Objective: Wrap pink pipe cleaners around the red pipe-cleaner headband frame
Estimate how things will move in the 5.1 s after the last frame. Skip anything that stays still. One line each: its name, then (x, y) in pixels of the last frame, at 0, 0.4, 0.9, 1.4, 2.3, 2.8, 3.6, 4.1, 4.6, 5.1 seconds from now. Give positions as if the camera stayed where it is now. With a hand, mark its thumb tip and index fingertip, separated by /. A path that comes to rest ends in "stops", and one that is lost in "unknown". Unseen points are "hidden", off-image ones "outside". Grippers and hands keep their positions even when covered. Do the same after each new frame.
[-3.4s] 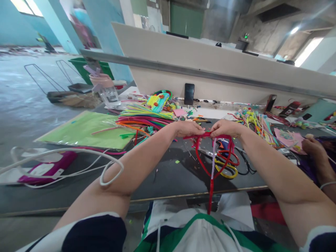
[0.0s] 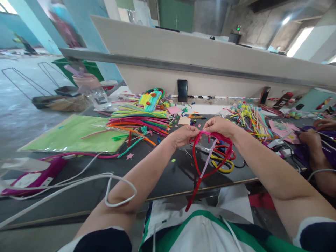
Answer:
red pipe-cleaner frame with pink wrapping: (211, 153) (211, 154) (213, 157) (212, 157) (210, 156) (215, 158) (213, 160) (210, 159) (213, 160) (213, 160)
right hand: (203, 133)/(204, 132) (203, 134)/(204, 132) (203, 136)/(203, 134) (203, 136)/(203, 135) (203, 135)/(201, 134) (205, 139)/(204, 138) (203, 141)/(201, 141) (201, 139)/(200, 139) (205, 141)/(204, 140) (203, 140)/(203, 140)

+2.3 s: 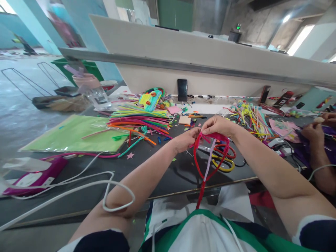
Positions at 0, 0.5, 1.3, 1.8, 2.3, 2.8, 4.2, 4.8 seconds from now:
red pipe-cleaner frame with pink wrapping: (211, 155) (216, 157) (213, 159) (210, 158) (214, 159) (214, 159) (193, 141) (194, 143)
right hand: (203, 134)/(202, 133) (206, 138)/(204, 137) (203, 140)/(202, 140) (201, 138)/(201, 138) (205, 140)/(204, 139) (204, 139)/(204, 140) (209, 116)/(202, 120) (207, 128)/(206, 129)

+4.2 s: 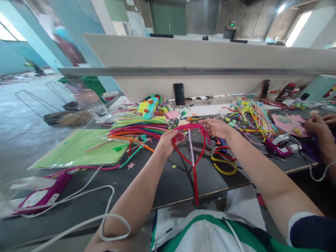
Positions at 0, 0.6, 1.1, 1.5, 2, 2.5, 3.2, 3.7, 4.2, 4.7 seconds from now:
red pipe-cleaner frame with pink wrapping: (191, 146) (192, 148) (195, 148) (195, 147) (194, 147) (194, 148) (197, 152) (199, 154) (202, 149) (201, 149)
left hand: (180, 131)/(181, 133) (177, 130)/(183, 134) (182, 134)/(179, 139) (181, 133)/(179, 137) (181, 133)/(180, 138) (178, 131)/(181, 136) (185, 136)/(186, 141) (188, 134)/(189, 138) (205, 153)/(202, 156) (200, 151)/(198, 153)
right hand: (205, 119)/(199, 123) (205, 131)/(204, 132) (206, 130)/(206, 132) (206, 127)/(202, 132) (203, 133)/(202, 136) (204, 130)/(202, 135) (202, 133)/(200, 133) (200, 136)/(199, 136) (203, 132)/(203, 133) (201, 132)/(202, 133)

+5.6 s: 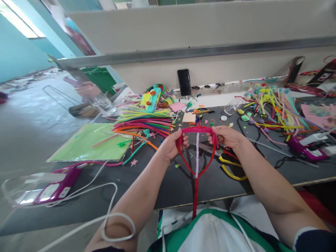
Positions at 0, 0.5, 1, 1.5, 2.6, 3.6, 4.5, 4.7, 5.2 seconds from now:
red pipe-cleaner frame with pink wrapping: (197, 151) (201, 149) (216, 128) (239, 142) (239, 141) (210, 144) (204, 148) (204, 149) (208, 152)
left hand: (182, 129)/(184, 136) (182, 129)/(187, 136) (199, 144)/(207, 146) (226, 186)/(219, 185) (220, 179)/(215, 181) (181, 131)/(185, 130) (187, 137)/(188, 140) (187, 136)/(189, 140) (195, 135)/(196, 134)
right hand: (211, 128)/(209, 134) (214, 123)/(215, 131) (240, 108)/(236, 117) (233, 115)/(231, 114) (233, 116)/(230, 115) (220, 120)/(220, 126) (212, 126)/(216, 131) (211, 127)/(214, 131) (204, 131)/(207, 134)

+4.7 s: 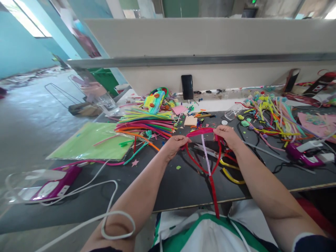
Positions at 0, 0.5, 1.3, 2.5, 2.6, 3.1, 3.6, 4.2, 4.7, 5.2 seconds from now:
red pipe-cleaner frame with pink wrapping: (205, 151) (209, 155) (207, 160) (208, 160) (207, 159) (208, 160) (208, 159) (206, 153) (207, 146) (204, 144)
left hand: (190, 138)/(191, 142) (198, 138)/(199, 136) (204, 141)/(198, 144) (196, 143)/(198, 142) (194, 141)/(195, 140) (193, 144)/(196, 144) (193, 144)/(193, 150) (192, 136)/(192, 141) (192, 133)/(194, 136) (190, 131)/(191, 132)
right hand: (213, 130)/(216, 135) (207, 133)/(209, 137) (206, 141)/(209, 142) (210, 134)/(208, 139) (214, 129)/(209, 137) (216, 140)/(212, 141) (216, 133)/(212, 136) (217, 137)/(215, 137) (217, 132)/(217, 129) (217, 135)/(213, 130)

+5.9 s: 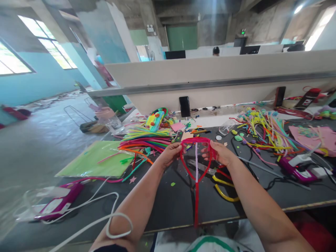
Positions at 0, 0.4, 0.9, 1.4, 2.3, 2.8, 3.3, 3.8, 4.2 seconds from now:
red pipe-cleaner frame with pink wrapping: (196, 160) (198, 160) (199, 162) (199, 163) (191, 155) (195, 154) (188, 163) (185, 166) (186, 168)
left hand: (183, 147)/(186, 147) (183, 148)/(186, 148) (181, 147)/(187, 148) (182, 153)/(187, 152) (175, 148)/(178, 147) (179, 148)/(181, 148) (176, 142)/(181, 140) (181, 149)/(182, 149) (182, 149)/(183, 149)
right hand: (210, 141)/(204, 144) (208, 145)/(204, 146) (206, 149)/(202, 147) (207, 149)/(202, 148) (211, 181)/(205, 159) (201, 170)/(200, 160) (187, 180)/(188, 173) (187, 177)/(187, 178) (186, 181)/(188, 180)

